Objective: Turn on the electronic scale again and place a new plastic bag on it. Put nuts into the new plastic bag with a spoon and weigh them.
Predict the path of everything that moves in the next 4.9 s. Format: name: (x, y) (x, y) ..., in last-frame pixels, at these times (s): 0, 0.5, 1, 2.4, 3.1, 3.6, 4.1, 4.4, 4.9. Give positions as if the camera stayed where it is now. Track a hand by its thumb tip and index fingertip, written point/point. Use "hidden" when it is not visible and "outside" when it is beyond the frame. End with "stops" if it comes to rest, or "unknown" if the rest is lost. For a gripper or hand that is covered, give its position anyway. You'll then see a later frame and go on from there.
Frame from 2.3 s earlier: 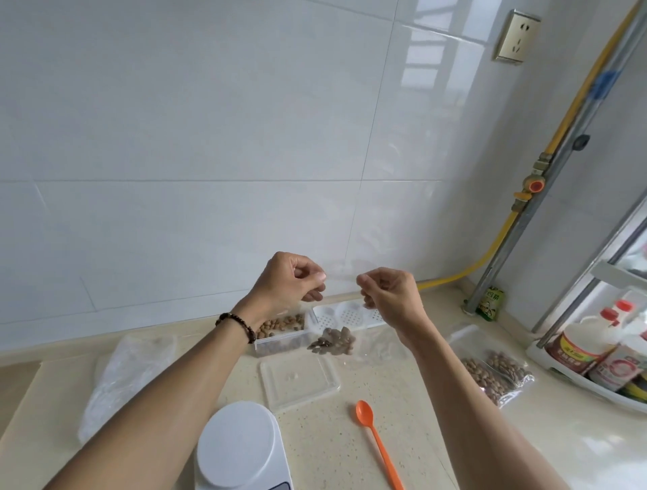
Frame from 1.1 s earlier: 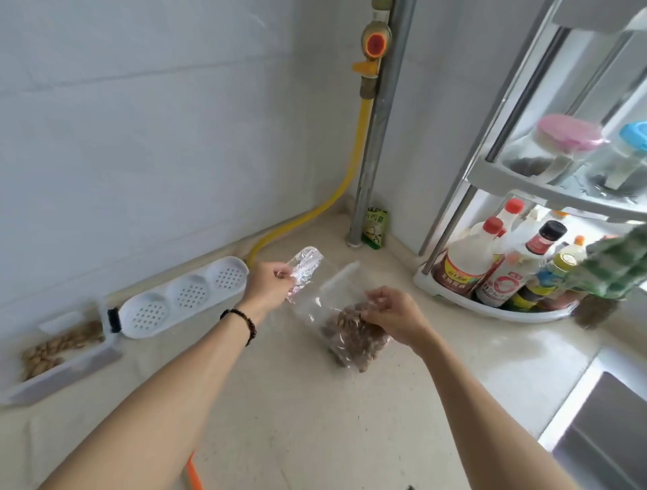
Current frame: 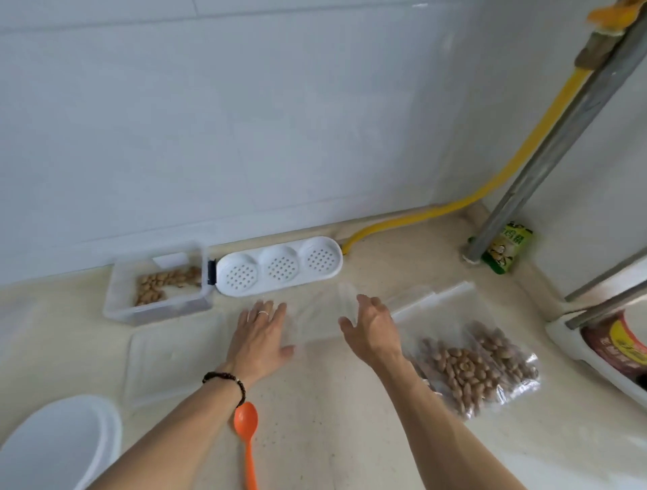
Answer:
clear zip bag: (321, 315) (313, 311) (264, 327) outside outside outside outside outside (13, 457)
orange plastic spoon: (248, 445) (248, 445) (248, 445) (248, 445) (248, 445) (248, 445) (248, 445) (254, 444) (200, 401)
left hand: (294, 341)/(282, 298) (288, 343)/(282, 323) (252, 308)/(248, 278) outside outside outside outside outside/(60, 417) (95, 480)/(98, 368)
right hand: (342, 316)/(358, 298) (360, 306)/(354, 302) (319, 275)/(309, 279) (122, 466)/(127, 465) outside outside outside/(165, 487) outside (171, 444)/(176, 439)

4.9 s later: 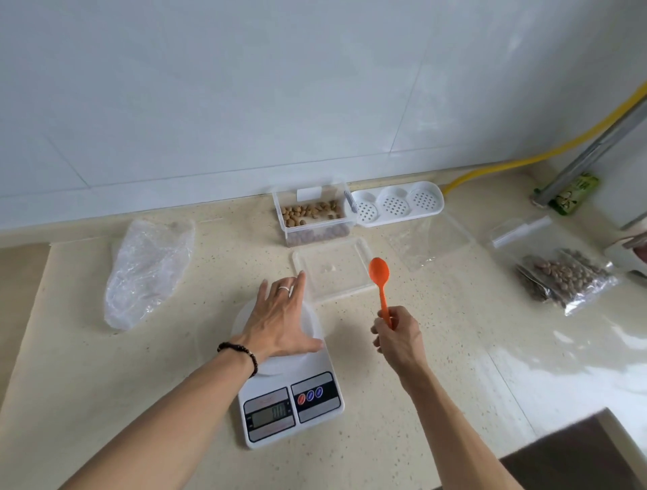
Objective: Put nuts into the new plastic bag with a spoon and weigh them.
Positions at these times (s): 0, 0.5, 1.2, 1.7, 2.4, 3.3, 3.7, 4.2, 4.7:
clear zip bag: (258, 328) (296, 281) (288, 229) (289, 231) (286, 227) (289, 205) (278, 223) (281, 226) (284, 210)
orange plastic spoon: (382, 293) (326, 245) (340, 207) (324, 206) (322, 216) (328, 183) (316, 196) (317, 220) (330, 193)
left hand: (326, 344)/(300, 267) (324, 309)/(299, 234) (302, 245)/(281, 213) (303, 244)/(283, 204) (299, 240)/(278, 204) (303, 220)/(280, 185) (291, 240)/(272, 201) (298, 240)/(278, 200) (294, 223)/(272, 189)
right hand: (380, 318)/(378, 316) (315, 283)/(318, 274) (359, 200)/(351, 201) (336, 202)/(329, 202) (345, 210)/(338, 210) (353, 174)/(343, 172) (335, 193)/(324, 192) (341, 208)/(329, 210) (362, 193)/(352, 189)

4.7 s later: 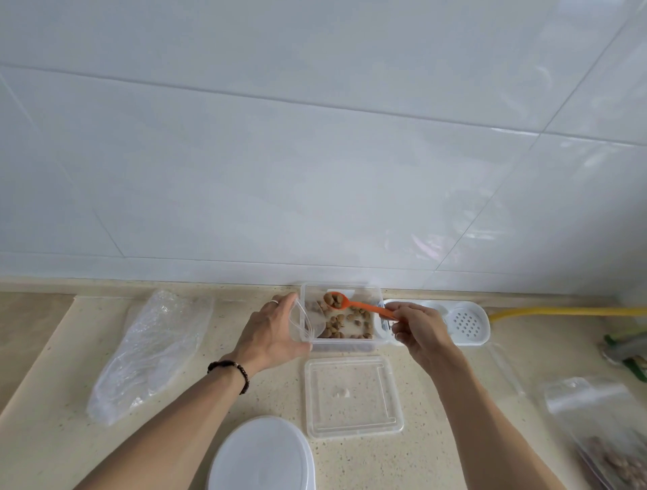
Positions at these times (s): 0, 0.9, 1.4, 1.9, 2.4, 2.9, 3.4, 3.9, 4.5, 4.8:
clear zip bag: (305, 321) (304, 323) (295, 322) (301, 315) (308, 317) (296, 314) (294, 317) (299, 313) (325, 321) (361, 361)
orange plastic spoon: (360, 306) (369, 318) (342, 337) (359, 301) (343, 305) (349, 309) (339, 335) (365, 302) (361, 305) (443, 362)
left hand: (312, 341)/(298, 293) (311, 343)/(298, 290) (312, 343)/(294, 290) (311, 334)/(297, 287) (317, 330)/(303, 281) (304, 333)/(285, 284) (309, 335)/(288, 284) (312, 331)/(296, 284) (343, 344)/(320, 283) (386, 415)/(367, 322)
right hand: (396, 320)/(385, 312) (392, 322)/(382, 322) (370, 337)/(359, 334) (396, 314)/(385, 307) (375, 304)/(359, 304) (372, 312)/(359, 311) (371, 333)/(357, 330) (404, 313)/(392, 307) (400, 311)/(376, 310) (492, 416)/(482, 394)

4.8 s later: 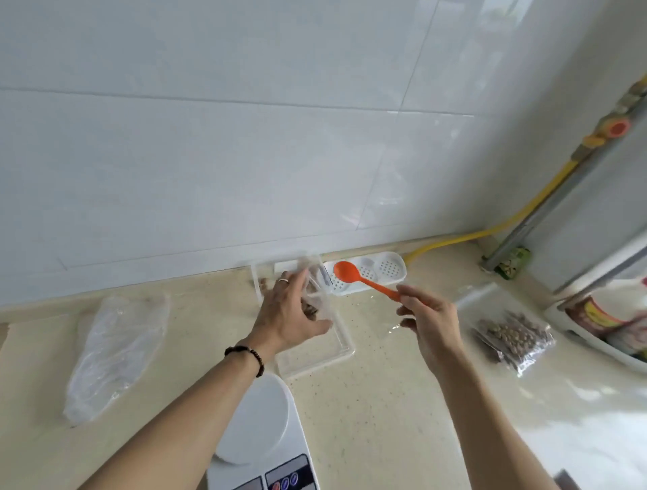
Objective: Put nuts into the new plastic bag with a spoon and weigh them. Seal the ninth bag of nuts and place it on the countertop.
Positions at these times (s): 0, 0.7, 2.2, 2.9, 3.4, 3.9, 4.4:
clear zip bag: (311, 298) (366, 340) (248, 412) (245, 413) (245, 413) (245, 413) (256, 405)
orange plastic spoon: (370, 283) (387, 401) stops
left hand: (335, 322)/(309, 266) (400, 372)/(369, 293) (228, 399)/(224, 372) outside/(189, 473) outside/(189, 465) (240, 428)/(221, 381) (269, 393)/(259, 354)
right hand: (403, 302)/(395, 289) (418, 358)/(402, 378) (316, 368)/(324, 349) (295, 459)/(293, 400) (294, 448)/(294, 390) (313, 392)/(324, 356) (308, 396)/(325, 383)

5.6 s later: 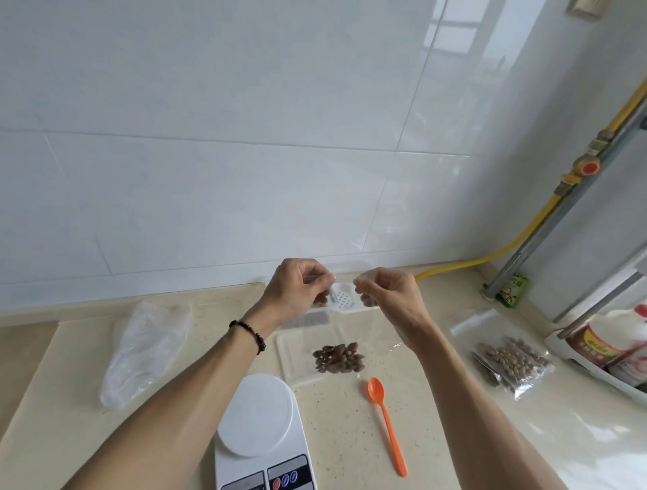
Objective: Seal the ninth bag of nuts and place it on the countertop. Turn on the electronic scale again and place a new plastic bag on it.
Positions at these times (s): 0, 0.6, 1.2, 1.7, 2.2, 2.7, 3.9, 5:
clear zip bag: (341, 328) (429, 298) (506, 279) (524, 317) (518, 338) (508, 343) stops
clear zip bag: (379, 333) (379, 333) (379, 333) (379, 333) (379, 333) (379, 333) (404, 329) (246, 411)
left hand: (332, 278)/(332, 286) (413, 255)/(414, 264) (488, 258)/(488, 261) (494, 292)/(503, 295) (488, 317)/(478, 310) (421, 329)/(407, 307) (391, 328)/(390, 329) (212, 414)/(193, 382)
right hand: (353, 280)/(355, 291) (433, 261)/(438, 266) (512, 256)/(512, 271) (540, 329)/(536, 318) (537, 344)/(539, 335) (442, 320)/(441, 311) (420, 320)/(427, 311) (293, 401)/(300, 398)

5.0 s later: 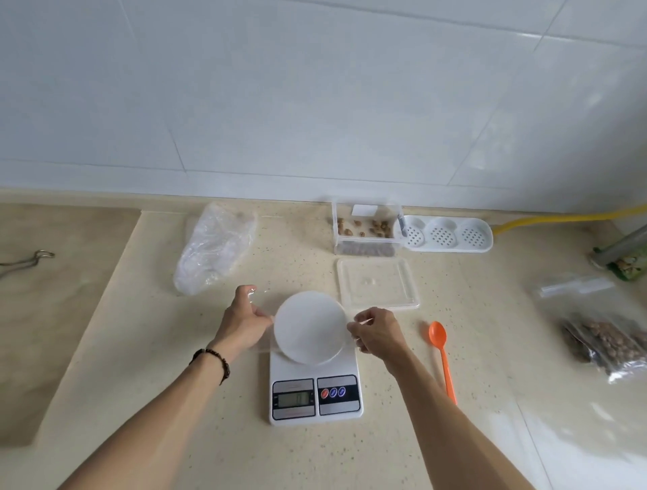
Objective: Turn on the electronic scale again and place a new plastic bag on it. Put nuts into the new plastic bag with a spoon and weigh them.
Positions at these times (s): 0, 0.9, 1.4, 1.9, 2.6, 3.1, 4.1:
clear zip bag: (301, 323) (286, 327) (286, 327) (286, 327) (291, 320) (353, 300) (336, 241)
orange plastic spoon: (443, 359) (443, 359) (443, 359) (443, 359) (430, 325) (381, 289) (385, 214)
left hand: (270, 318)/(254, 286) (290, 438)/(263, 391) (290, 440)/(262, 394) (312, 413)/(290, 364) (361, 349)/(344, 284) (372, 330)/(360, 257) (359, 254)/(337, 216)
right hand: (350, 324)/(356, 324) (350, 430)/(353, 386) (342, 425)/(342, 384) (365, 410)/(375, 367) (431, 349)/(428, 348) (364, 300)/(363, 302) (403, 233)/(388, 233)

